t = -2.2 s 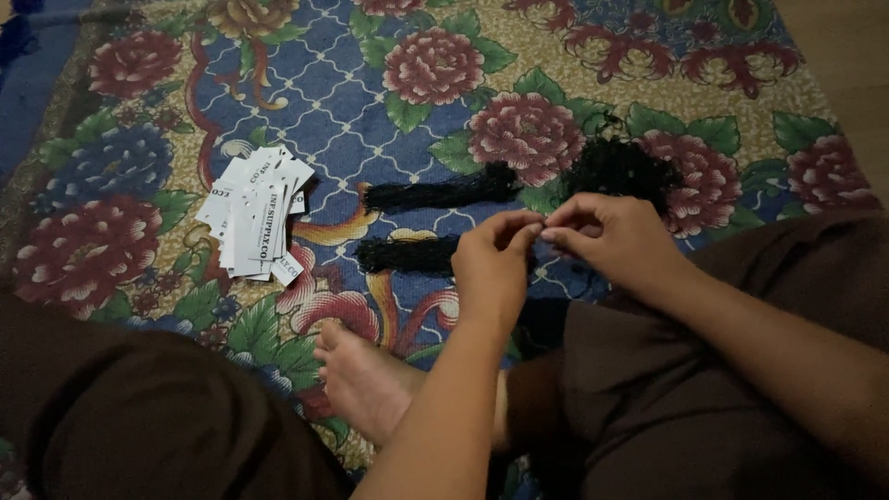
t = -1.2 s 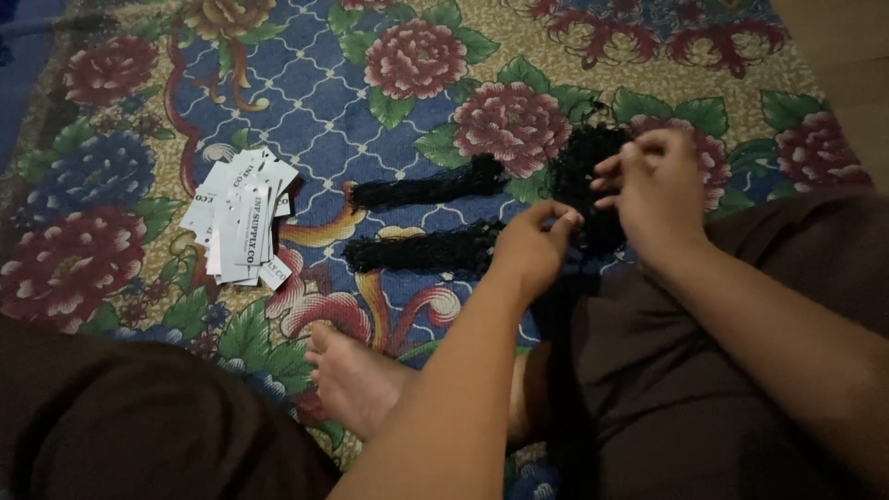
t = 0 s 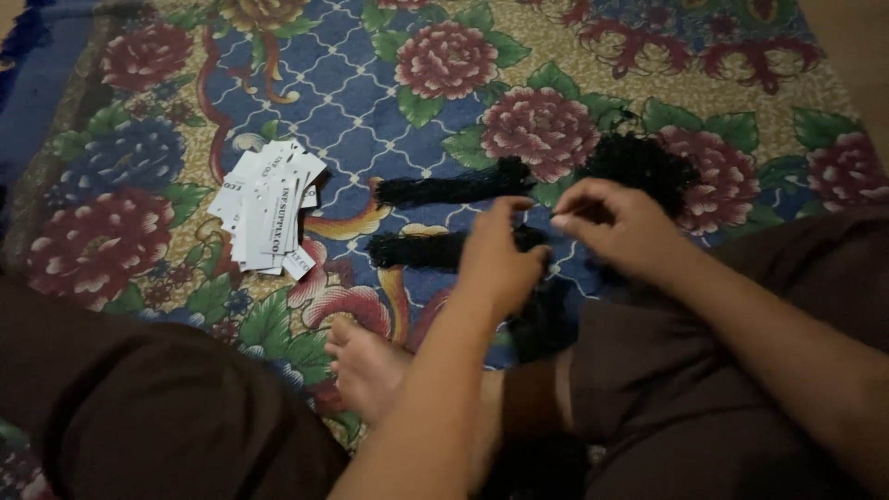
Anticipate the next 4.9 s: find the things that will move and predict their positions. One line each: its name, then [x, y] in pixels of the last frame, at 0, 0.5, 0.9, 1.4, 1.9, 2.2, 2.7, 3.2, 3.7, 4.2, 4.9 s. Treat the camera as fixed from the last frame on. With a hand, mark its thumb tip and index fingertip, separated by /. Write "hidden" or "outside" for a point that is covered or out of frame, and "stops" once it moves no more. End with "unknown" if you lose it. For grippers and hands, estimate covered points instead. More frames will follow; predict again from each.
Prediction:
thin black tag string: [554, 218] [549, 232] [549, 228] [518, 232] [478, 217] [465, 204] [458, 198] [457, 201] hidden hidden hidden
left hand: [544, 252]/[527, 208] [541, 238]/[548, 239] [527, 242]/[536, 253] [430, 265]/[439, 271] [387, 244]/[386, 243] [379, 232]/[377, 232] [384, 215]/[378, 215] [380, 217]/[375, 220] [388, 232]/[407, 218] [381, 246]/[396, 224] [448, 291]/[463, 260]
right hand: [563, 227]/[560, 214] [556, 238]/[553, 236] [571, 224]/[567, 224] [602, 189]/[595, 190] [570, 203]/[563, 203] [548, 199]/[547, 198] [533, 189]/[535, 193] [531, 192]/[537, 191] [534, 213]/[515, 208] [585, 205]/[571, 201] [587, 231]/[589, 222]

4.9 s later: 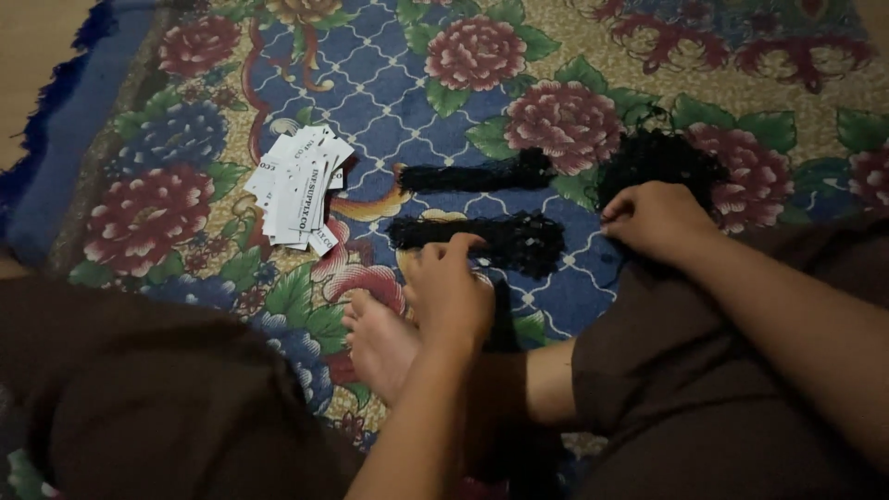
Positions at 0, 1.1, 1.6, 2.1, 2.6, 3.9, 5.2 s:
thin black tag string: hidden hidden hidden hidden [672, 192] [686, 206] [643, 234]
left hand: [466, 277]/[483, 250] [535, 286]/[544, 250] [585, 260]/[591, 227] [631, 225]/[619, 192] [653, 201]/[658, 203] [667, 229]/[674, 230] [650, 262]/[639, 255]
right hand: [609, 229]/[612, 221] [692, 173]/[678, 168] [673, 171]/[671, 158] [673, 162]/[668, 144] [691, 167]/[685, 158] [688, 179]/[684, 174] [654, 208]/[640, 204]

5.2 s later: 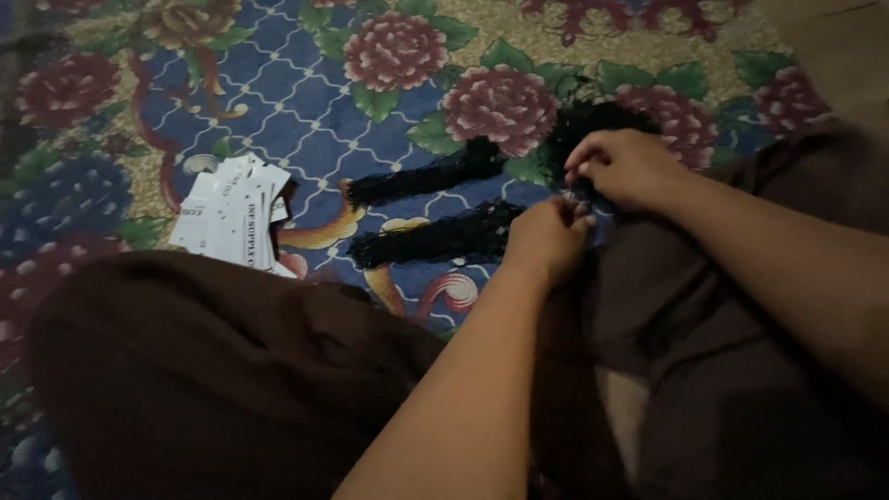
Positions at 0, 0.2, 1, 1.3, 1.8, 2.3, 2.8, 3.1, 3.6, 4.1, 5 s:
thin black tag string: [578, 194] [572, 171] [523, 187] [485, 198] [480, 212] [472, 199] [457, 192] [461, 205] [476, 207] [443, 184] [436, 197]
left hand: [591, 219]/[578, 215] [571, 194]/[568, 194] [472, 206]/[477, 208] [405, 212]/[409, 214] [401, 213]/[404, 214] [387, 208]/[395, 211] [375, 213]/[378, 215] [462, 236]/[458, 187] [461, 218]/[467, 209] [384, 203]/[389, 204] [363, 201]/[354, 221]
right hand: [582, 168]/[569, 167] [588, 140]/[569, 137] [574, 157]/[570, 153] [572, 168]/[566, 167] [563, 236]/[566, 230] [558, 190]/[553, 192] [538, 176]/[535, 167] [475, 208]/[468, 195] [489, 206]/[484, 198] [503, 178]/[500, 170] [508, 183]/[510, 176]

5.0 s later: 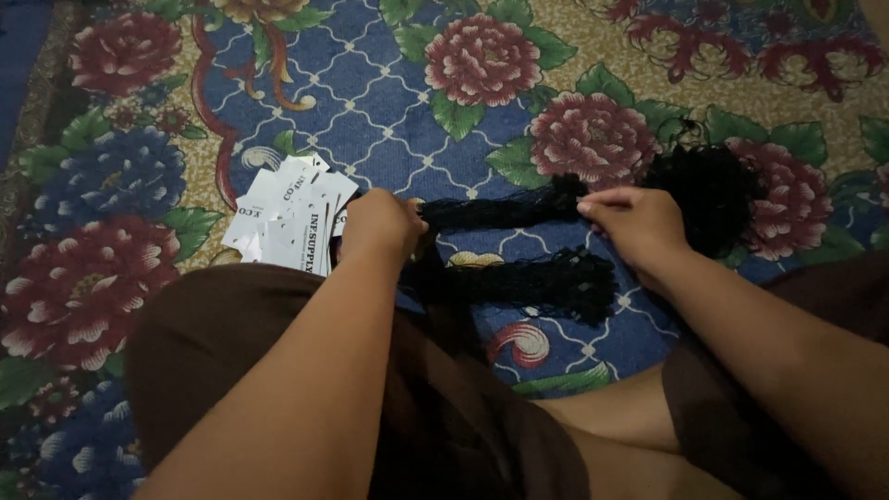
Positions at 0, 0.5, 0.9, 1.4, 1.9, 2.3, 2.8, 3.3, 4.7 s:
thin black tag string: hidden hidden hidden hidden hidden [563, 263] [557, 276] [551, 268] [564, 199]
left hand: [418, 205]/[401, 224] [419, 215]/[400, 230] [423, 230]/[404, 231] [416, 224]/[403, 220] [426, 227]/[414, 218] [536, 268]/[537, 243] [551, 282]/[549, 268] [534, 273]/[540, 268] [483, 226]/[485, 210]
right hand: [584, 211]/[586, 202] [584, 207]/[590, 198] [625, 236]/[628, 223] [680, 330]/[681, 309] [654, 300]/[645, 301] [589, 268]/[583, 257] [567, 289]/[556, 259] [575, 287]/[571, 268] [633, 200]/[645, 197]

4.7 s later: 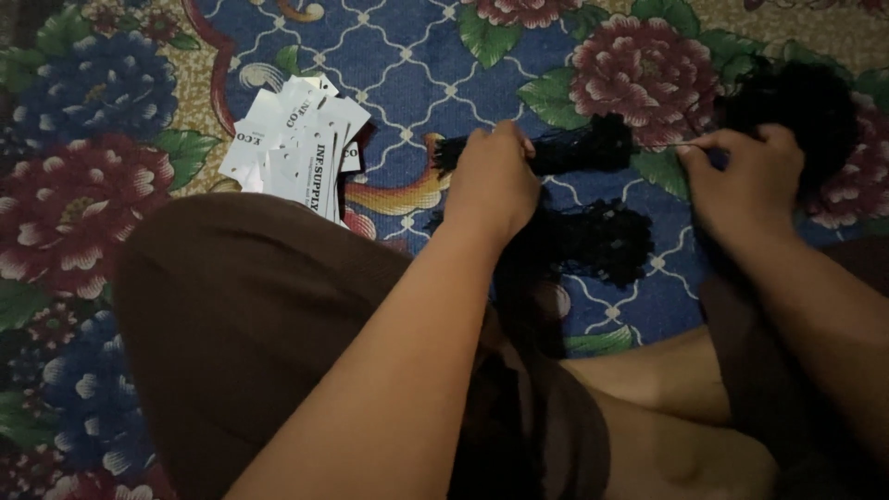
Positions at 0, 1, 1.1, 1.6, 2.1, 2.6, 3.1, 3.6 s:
thin black tag string: [611, 149] [542, 156] [540, 157] [544, 157] [543, 158] [542, 159] [546, 154] hidden
left hand: [520, 173]/[523, 155] [438, 158]/[441, 156] [438, 157]/[441, 157] [439, 155]/[440, 162] [438, 150]/[436, 167] [434, 147]/[432, 173] [445, 156]/[427, 155] [498, 165]/[484, 157]
right hand: [687, 154]/[700, 152] [636, 168]/[639, 155] [635, 169]/[643, 160] [642, 158]/[642, 143] [641, 160]/[642, 146] [637, 157]/[639, 147] [644, 150]/[643, 139] [700, 198]/[718, 182]

